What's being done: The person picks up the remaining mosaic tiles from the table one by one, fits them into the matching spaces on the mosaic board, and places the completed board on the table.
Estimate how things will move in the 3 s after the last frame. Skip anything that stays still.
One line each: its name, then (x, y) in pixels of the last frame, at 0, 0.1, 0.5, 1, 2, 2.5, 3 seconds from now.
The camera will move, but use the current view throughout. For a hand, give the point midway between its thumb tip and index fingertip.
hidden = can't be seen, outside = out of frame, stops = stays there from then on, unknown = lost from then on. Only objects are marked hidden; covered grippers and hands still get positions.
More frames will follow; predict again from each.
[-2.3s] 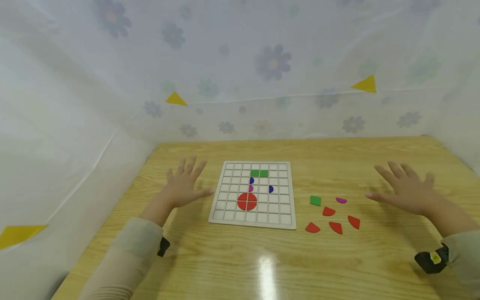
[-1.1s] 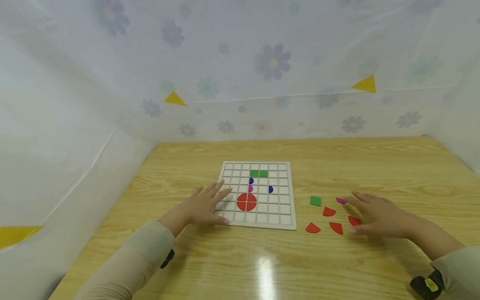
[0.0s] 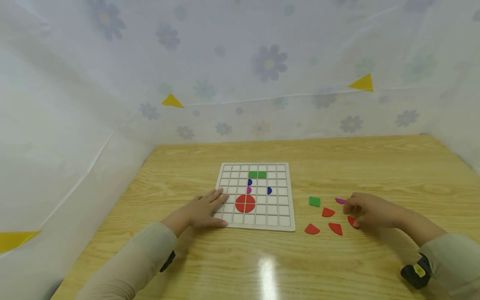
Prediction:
red quarter-circle tile: (352, 222) (352, 219) (353, 218) (350, 218) (338, 206) (316, 198) (302, 194)
right hand: (349, 221) (349, 221) (353, 220) (353, 219) (333, 203) (312, 195) (300, 191)

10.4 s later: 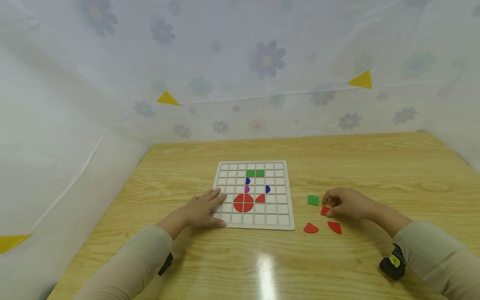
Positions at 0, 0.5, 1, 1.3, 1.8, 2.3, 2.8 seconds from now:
red quarter-circle tile: (325, 212) (325, 211) (326, 210) (325, 210) (323, 204) (310, 195) (295, 189)
right hand: (326, 209) (327, 209) (329, 209) (329, 209) (328, 204) (314, 195) (298, 189)

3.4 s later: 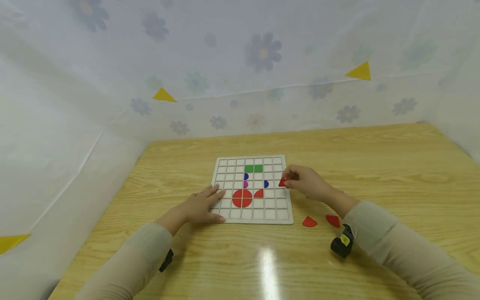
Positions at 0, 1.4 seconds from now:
red quarter-circle tile: (283, 182) (272, 190)
right hand: (285, 182) (273, 185)

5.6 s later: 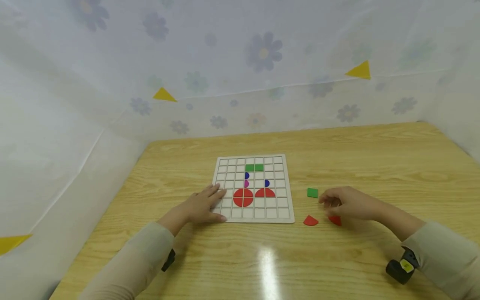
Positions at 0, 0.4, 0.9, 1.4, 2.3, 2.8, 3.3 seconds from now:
red quarter-circle tile: (335, 220) (335, 220) (332, 218) (332, 219) (332, 216) (318, 208) hidden
right hand: (323, 208) (330, 212) (334, 220) (333, 221) (331, 213) (317, 205) unknown

